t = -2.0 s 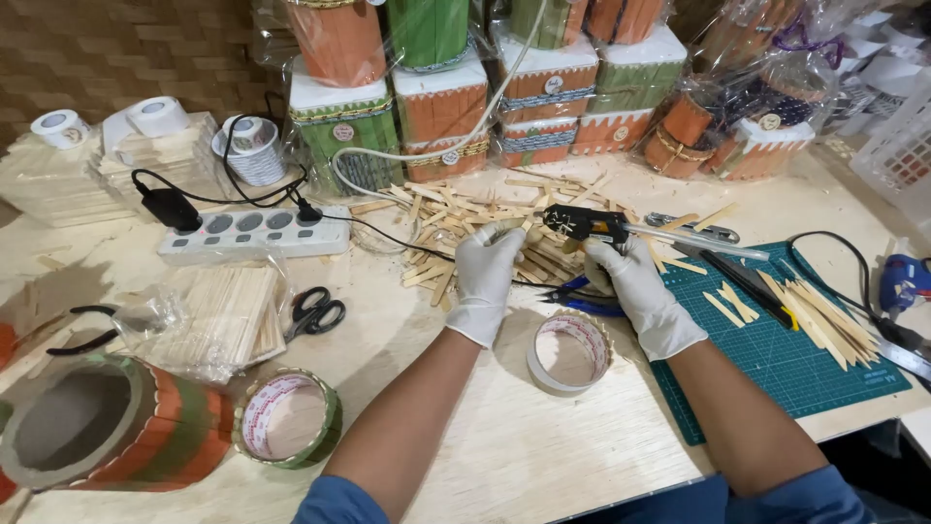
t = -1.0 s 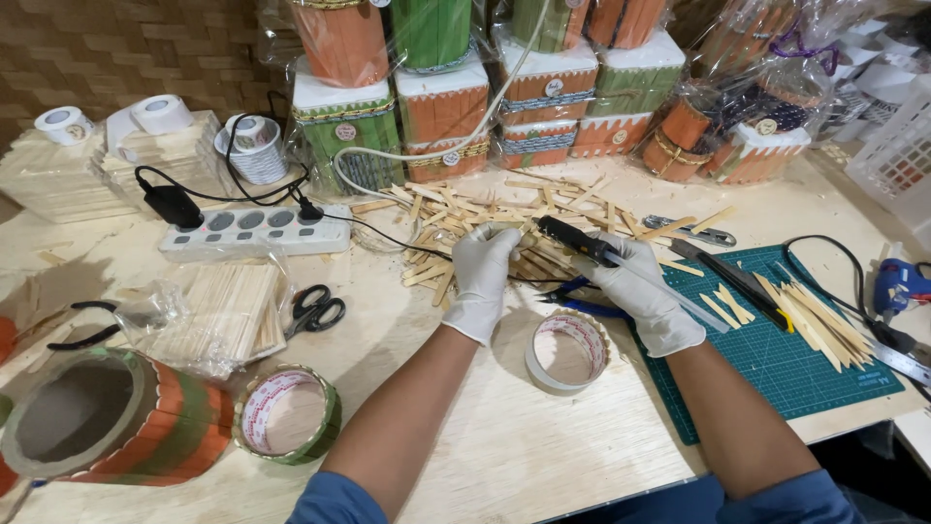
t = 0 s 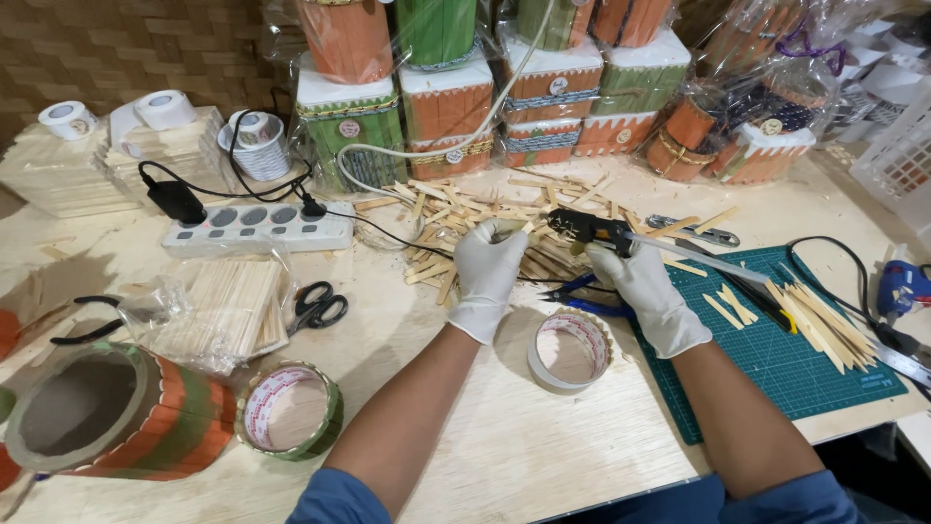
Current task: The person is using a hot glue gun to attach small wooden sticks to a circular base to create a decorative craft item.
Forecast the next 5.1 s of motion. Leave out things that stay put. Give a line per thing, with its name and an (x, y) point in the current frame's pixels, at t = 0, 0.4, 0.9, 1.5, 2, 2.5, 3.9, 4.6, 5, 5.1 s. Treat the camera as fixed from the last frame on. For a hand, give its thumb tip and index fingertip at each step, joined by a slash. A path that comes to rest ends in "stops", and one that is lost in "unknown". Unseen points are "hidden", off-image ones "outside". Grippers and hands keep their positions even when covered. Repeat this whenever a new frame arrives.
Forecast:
black hot glue gun: (588, 229) (593, 223) (590, 224) (589, 223) (584, 226) (580, 229) (638, 207) stops
small pointed wooden stick: (528, 227) (531, 224) (531, 225) (529, 226) (528, 223) (533, 213) (565, 217) (578, 232) (708, 225) (713, 257)
left hand: (526, 242)/(527, 234) (530, 238)/(530, 232) (528, 239)/(530, 230) (526, 240)/(526, 232) (531, 239)/(525, 234) (531, 237)/(530, 231) (556, 239)/(556, 219) (566, 250)/(562, 228) (603, 285)/(592, 276) (628, 330)/(609, 322)
right hand: (583, 253)/(587, 255) (581, 235)/(599, 273) (585, 237)/(601, 270) (584, 238)/(598, 267) (573, 242)/(589, 264) (544, 234)/(557, 228) (564, 244)/(561, 225) (563, 247)/(567, 236) (672, 249)/(670, 241) (685, 275)/(682, 270)

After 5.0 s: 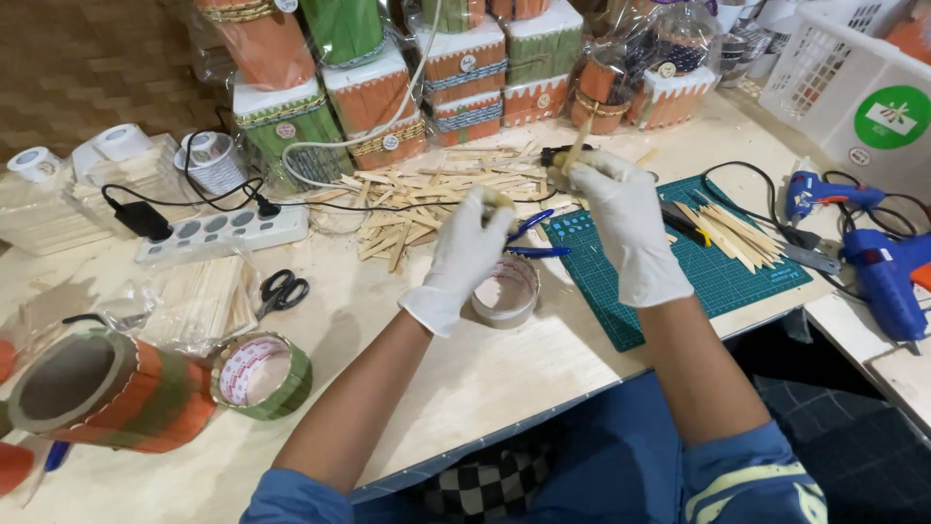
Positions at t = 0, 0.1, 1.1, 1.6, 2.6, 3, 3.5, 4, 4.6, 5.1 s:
small pointed wooden stick: (579, 143) (587, 168) (508, 302) (493, 307) (490, 308) (487, 306) (495, 314) stops
left hand: (515, 216)/(509, 212) (541, 249)/(530, 249) (511, 325)/(528, 309) (516, 333)/(519, 325) (505, 317)/(513, 318) (503, 313)/(513, 302) (502, 319)/(511, 328) (504, 324)/(512, 329) (504, 324)/(510, 341) (499, 323)/(511, 327)
right hand: (555, 168)/(555, 163) (568, 188)/(566, 184) (518, 303)/(527, 300) (521, 307)/(515, 299) (517, 309)/(511, 300) (513, 310)/(510, 298) (526, 324)/(525, 322) (525, 329)/(528, 327) (522, 330)/(534, 340) (531, 330)/(529, 325)

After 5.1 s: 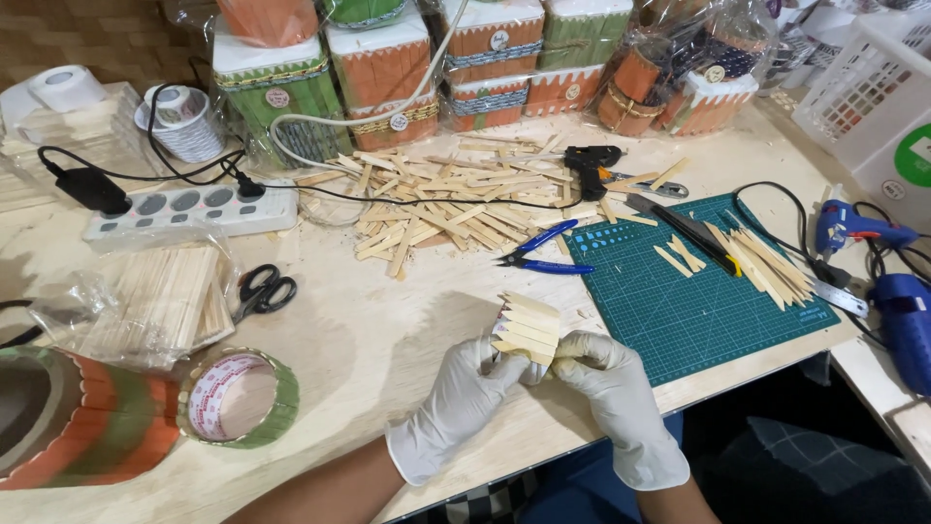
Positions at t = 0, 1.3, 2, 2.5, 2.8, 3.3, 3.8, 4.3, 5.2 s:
black hot glue gun: (591, 162) (591, 162) (591, 162) (591, 162) (591, 162) (591, 162) (591, 162) (591, 162) (603, 139)
cardboard ring partly covered with plain sticks: (525, 333) (531, 337) (490, 320) (507, 307) (503, 305) (520, 297) (522, 306) stops
small pointed wooden stick: (521, 352) (536, 373) hidden hidden hidden hidden hidden hidden hidden
small pointed wooden stick: hidden hidden hidden hidden hidden hidden (514, 160) (490, 178) (483, 169)
left hand: (526, 362)/(541, 369) (563, 382)/(565, 348) (523, 340)/(498, 350) (510, 348)/(507, 326) (499, 349)/(502, 340) (556, 334)/(558, 320) (502, 184)/(492, 175) (502, 186)/(494, 183) (476, 197)/(476, 173)
right hand: (557, 366)/(552, 358) (561, 366)/(567, 360) (555, 349)/(554, 332) (661, 302)/(665, 289) (694, 262)/(700, 258) (702, 238)/(701, 228) (530, 185)/(528, 168) (501, 190)/(505, 180) (588, 162)/(618, 157)

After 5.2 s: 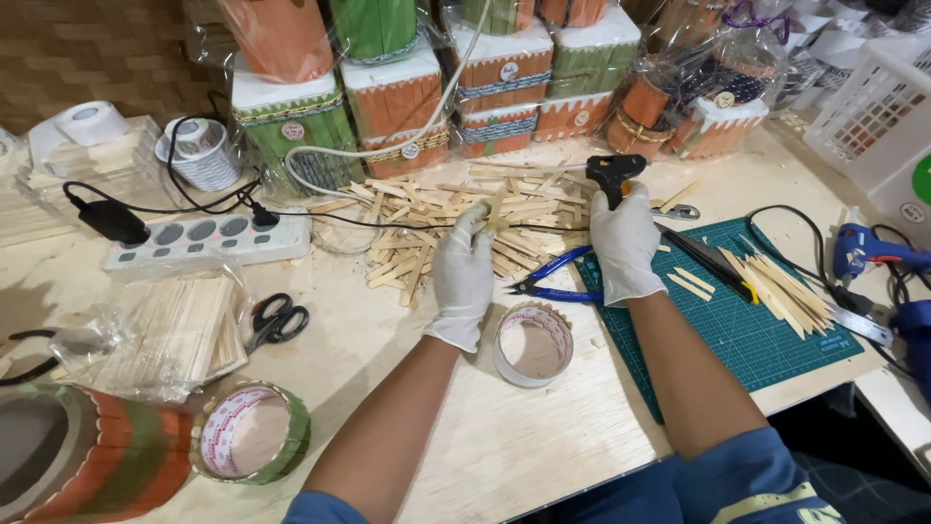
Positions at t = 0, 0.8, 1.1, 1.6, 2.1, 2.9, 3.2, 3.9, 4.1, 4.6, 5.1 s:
black hot glue gun: (614, 172) (600, 174) (543, 210) (544, 205) (539, 208) (539, 207) (540, 208) (541, 208) (541, 207) (538, 209) (536, 213)
right hand: (599, 196)/(628, 190) (574, 193)/(565, 191) (536, 235)/(532, 252) (536, 221)/(549, 261) (532, 225)/(548, 265) (528, 223)/(545, 257) (530, 225)/(546, 249) (533, 222)/(544, 241) (533, 223)/(542, 241) (528, 225)/(540, 242) (520, 216)/(535, 232)

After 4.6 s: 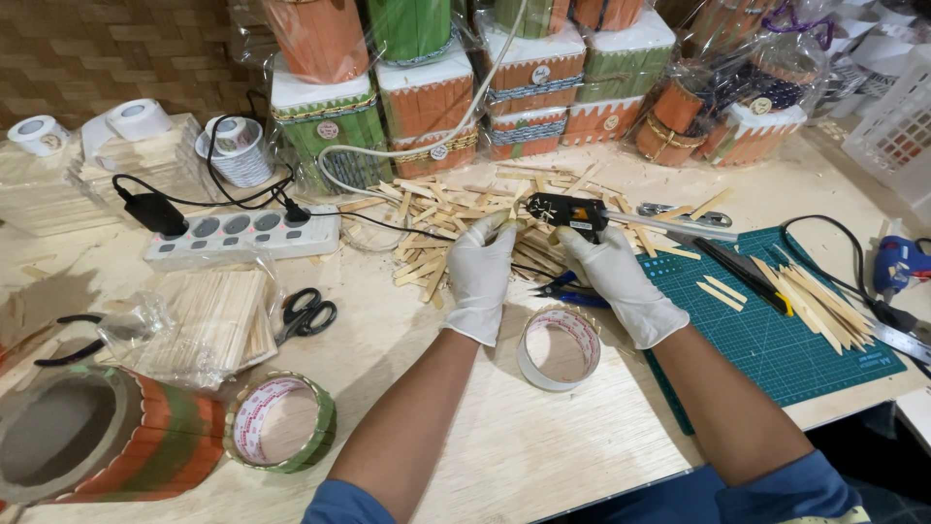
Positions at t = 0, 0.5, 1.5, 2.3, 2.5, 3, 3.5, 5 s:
black hot glue gun: (566, 211) (564, 215) (639, 187) (631, 194) stops
cardboard ring partly covered with plain sticks: (559, 348) (559, 348) (559, 348) (559, 348) (559, 348) (559, 348) (548, 292) (550, 296)
small pointed wooden stick: (515, 205) (515, 206) (546, 234) (570, 224) (573, 229) (606, 202) hidden (548, 313)
left hand: (519, 225)/(507, 213) (521, 224)/(509, 214) (544, 241)/(539, 231) (572, 249)/(562, 235) (576, 251)/(566, 237) (636, 349)/(599, 340) (586, 337)/(575, 315) (578, 327)/(572, 327)
right hand: (555, 228)/(566, 245) (548, 218)/(562, 234) (626, 210)/(655, 195) (564, 238)/(565, 227) (561, 239)/(565, 236) (597, 216)/(599, 208) (625, 249)/(633, 228) (579, 332)/(567, 318)

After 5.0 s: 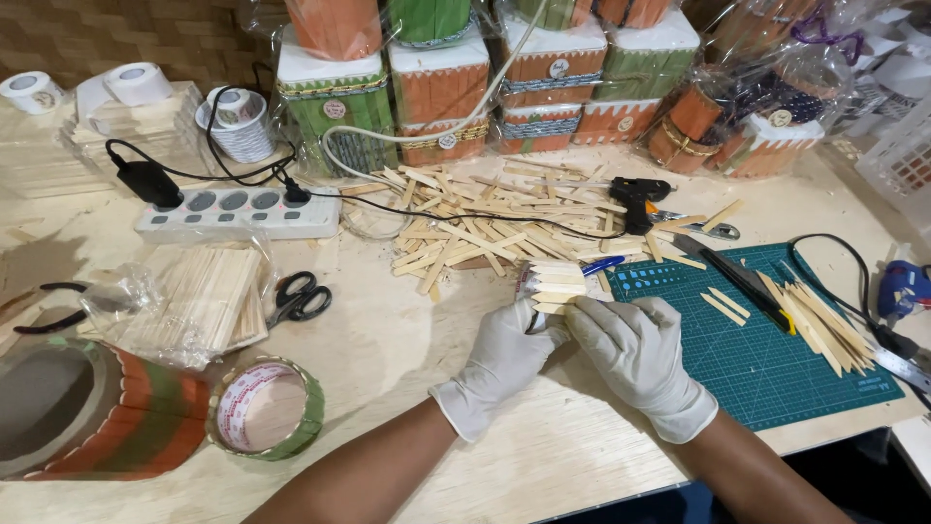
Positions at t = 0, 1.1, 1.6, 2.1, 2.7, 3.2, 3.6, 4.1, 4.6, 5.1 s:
left hand: (579, 326)/(574, 325) (570, 323)/(554, 328) (573, 329)/(564, 338) (578, 326)/(575, 333) (587, 321)/(592, 324) (585, 322)/(588, 320) (583, 321)/(586, 318) (584, 332)/(582, 322) (576, 317)/(573, 310) (583, 315)/(582, 311)
right hand: (581, 330)/(569, 315) (580, 314)/(586, 296) (568, 315)/(570, 308) (575, 308)/(586, 311) (587, 303)/(588, 314) (588, 310)/(582, 309) (598, 298)/(583, 304) (574, 311)/(582, 306) stops

